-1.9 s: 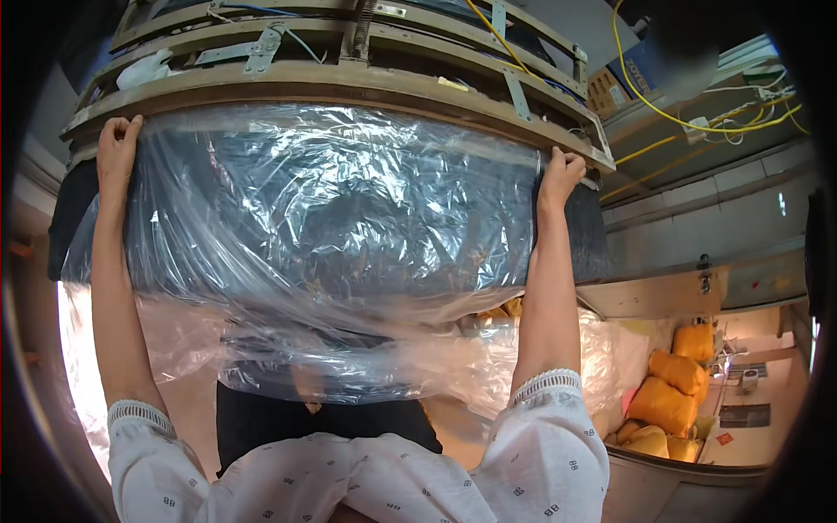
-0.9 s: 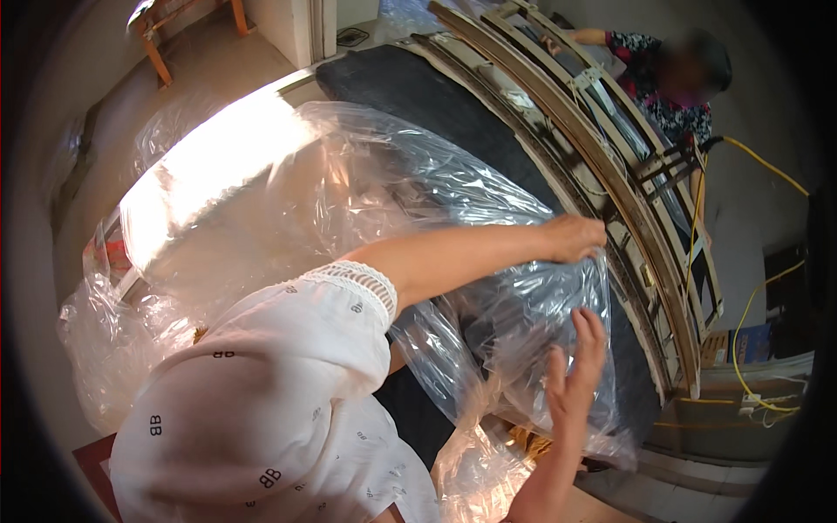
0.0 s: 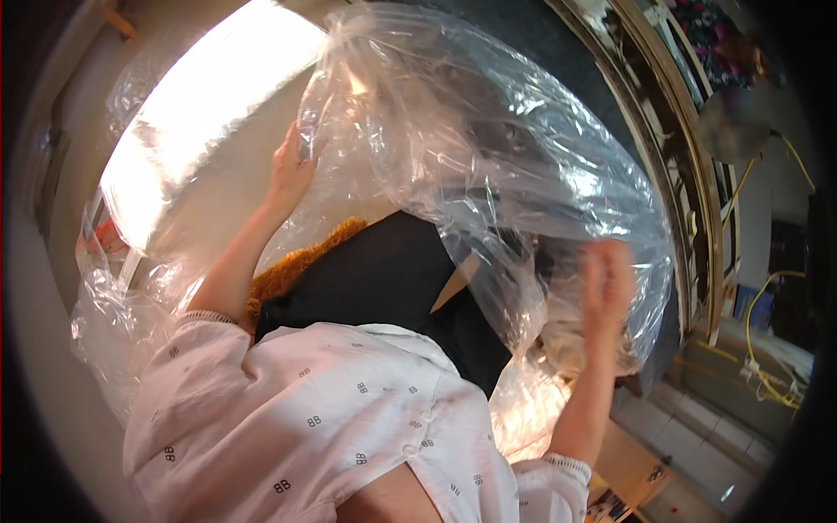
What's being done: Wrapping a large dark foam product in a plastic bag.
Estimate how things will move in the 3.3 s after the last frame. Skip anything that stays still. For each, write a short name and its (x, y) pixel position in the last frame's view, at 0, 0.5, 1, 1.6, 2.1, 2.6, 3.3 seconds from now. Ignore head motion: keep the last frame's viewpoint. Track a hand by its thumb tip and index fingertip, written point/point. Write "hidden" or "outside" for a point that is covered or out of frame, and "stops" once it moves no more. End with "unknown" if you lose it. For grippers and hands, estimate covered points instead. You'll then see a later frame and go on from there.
large clear plastic bag: (490, 177) (581, 204) (614, 290) (628, 342) (640, 343) (619, 309) (502, 297)
left hand: (318, 144)/(307, 123) (408, 218)/(438, 175) (489, 372)/(535, 370) (586, 369)/(605, 348) (574, 350)/(596, 358) unknown
right hand: (587, 258)/(588, 251) (737, 279)/(732, 268) (571, 364)/(566, 330) (542, 378)/(552, 366) (565, 385)/(585, 365) (618, 360)/(638, 363) (531, 415)/(515, 418)

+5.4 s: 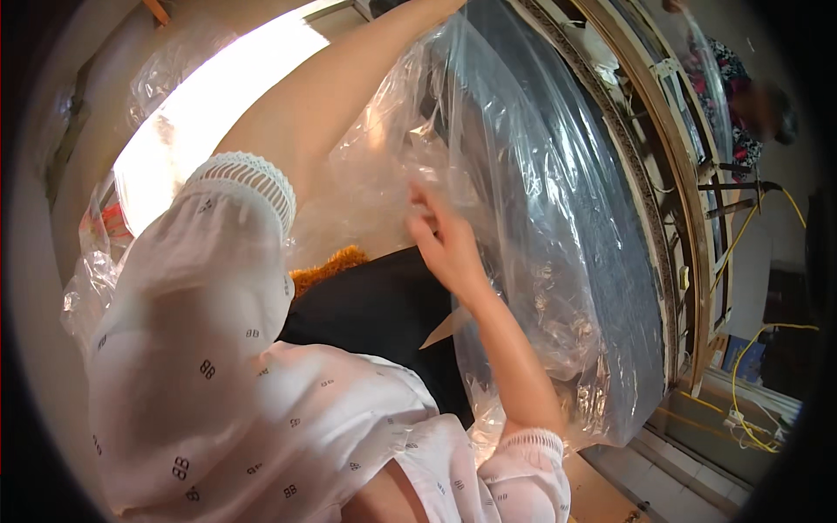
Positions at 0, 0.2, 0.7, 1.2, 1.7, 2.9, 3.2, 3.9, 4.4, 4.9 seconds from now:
large clear plastic bag: (523, 222) (528, 214) (515, 210) (524, 281) (598, 378) (520, 320) (527, 337) (553, 284) (548, 245) (545, 238)
left hand: outside outside outside outside (507, 15)/(505, 13) outside outside (495, 11)/(492, 8) (527, 3)/(517, 1) outside
right hand: (410, 225)/(416, 193) (398, 164)/(428, 132) (477, 380)/(475, 372) (584, 409)/(601, 402) (678, 515)/(693, 518) (631, 397)/(633, 395) (629, 399)/(630, 399) (665, 402)/(667, 401) (671, 373)/(670, 374) (675, 382)/(670, 383)

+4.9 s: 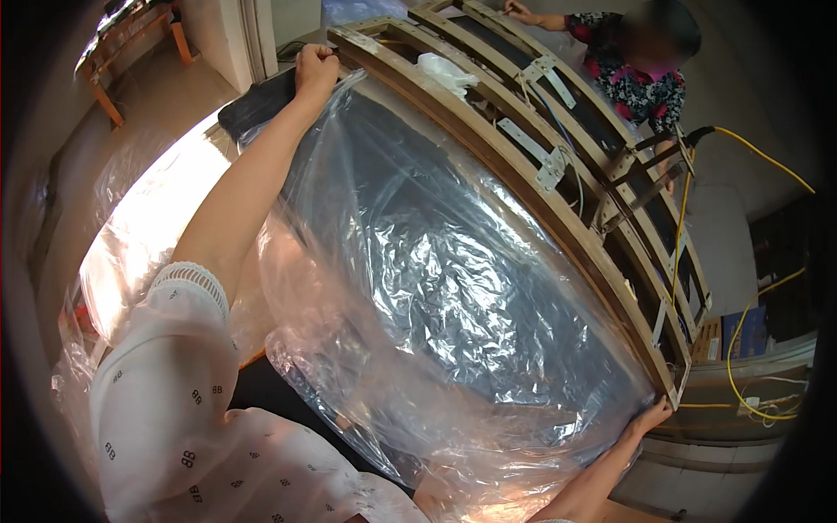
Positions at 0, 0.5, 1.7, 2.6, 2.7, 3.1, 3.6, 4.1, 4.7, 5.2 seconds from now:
large clear plastic bag: (438, 301) (419, 285) (310, 316) (321, 396) (322, 399) (377, 403) (450, 370) (466, 355) (469, 355) (434, 396)
left hand: (333, 59)/(327, 56) (290, 33)/(296, 45) (262, 153)/(269, 135) (289, 289)/(297, 279) (285, 292)/(293, 285) (355, 280)/(370, 254) (524, 262)/(519, 252) (549, 226)/(529, 218) (543, 230)/(528, 225) (394, 286)/(399, 284)
right hand: (667, 395)/(664, 397) (647, 404)/(643, 404) (590, 299)/(594, 278) (333, 300)/(369, 276) (348, 312)/(377, 293) (495, 298)/(491, 288) (592, 314)/(593, 315) (598, 288)/(602, 300) (627, 306)/(616, 315) (537, 377)/(539, 377)

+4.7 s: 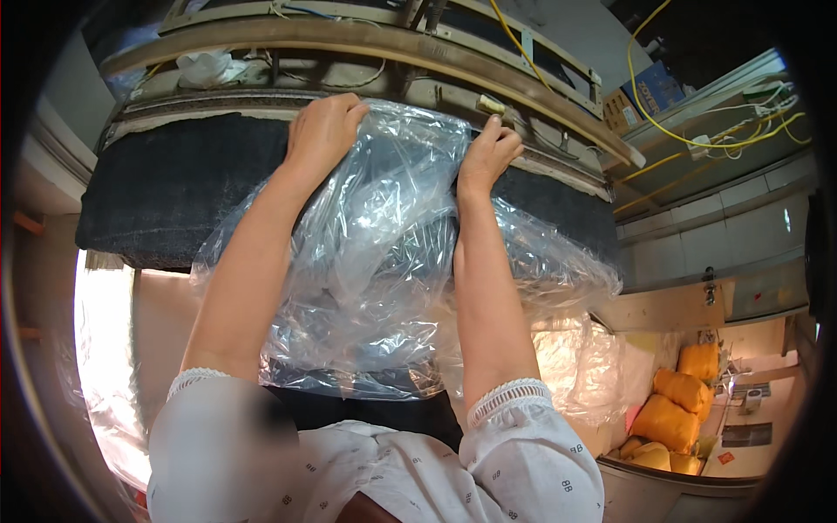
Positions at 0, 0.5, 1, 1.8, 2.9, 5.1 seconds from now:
large clear plastic bag: (386, 255) (359, 310) (376, 348) (408, 340) (391, 332) (422, 294)
left hand: (366, 107)/(353, 113) (254, 246)/(259, 242) (276, 340)/(266, 322) (369, 312)/(363, 324) (126, 173)/(122, 152) (109, 174)/(115, 175)
right hand: (501, 118)/(499, 134) (437, 230)/(441, 228) (471, 280)/(483, 275) (436, 331)/(425, 338) (499, 309)/(508, 298) (603, 229)/(606, 214)

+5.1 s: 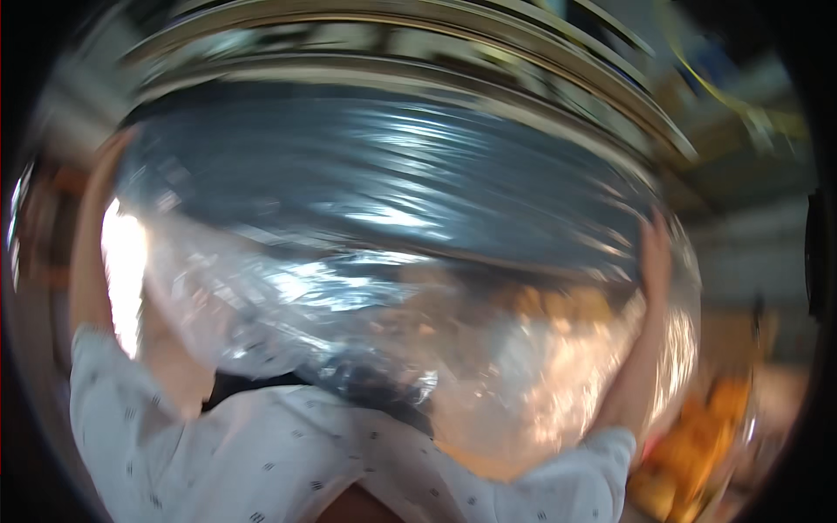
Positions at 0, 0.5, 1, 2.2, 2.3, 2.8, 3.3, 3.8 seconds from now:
large clear plastic bag: (392, 261) (336, 238) (290, 266) (425, 367) (428, 366) (399, 295) (367, 298) (374, 299)
left hand: (130, 132)/(138, 133) (157, 103)/(156, 104) (157, 96)/(164, 96) (179, 93)/(180, 90) (184, 96)/(185, 92) (134, 128)/(134, 125) (129, 126)/(127, 124) (124, 125)/(122, 124)
right hand: (647, 225)/(654, 209) (404, 200)/(419, 165) (431, 376)/(416, 366) (747, 462)/(759, 447) unknown

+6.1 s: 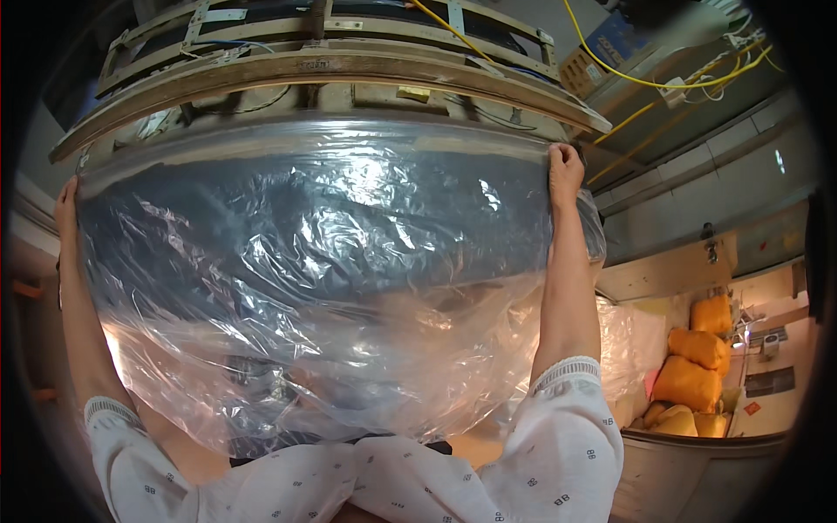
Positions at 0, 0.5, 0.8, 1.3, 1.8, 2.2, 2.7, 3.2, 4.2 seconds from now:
large clear plastic bag: (333, 275) (331, 273) (324, 275) (327, 297) (416, 349) (445, 362) (436, 318) (386, 305) (244, 318)
left hand: (71, 181)/(73, 179) (69, 184)/(70, 186) (48, 192)/(54, 190) unknown
right hand: (554, 146)/(553, 147) (559, 141)/(568, 151) (563, 135)/(558, 144) (536, 201)/(537, 215) (530, 335)/(535, 335) (619, 348)/(618, 352) (571, 229)/(582, 210) (568, 188)/(572, 174) (100, 257)/(113, 232)

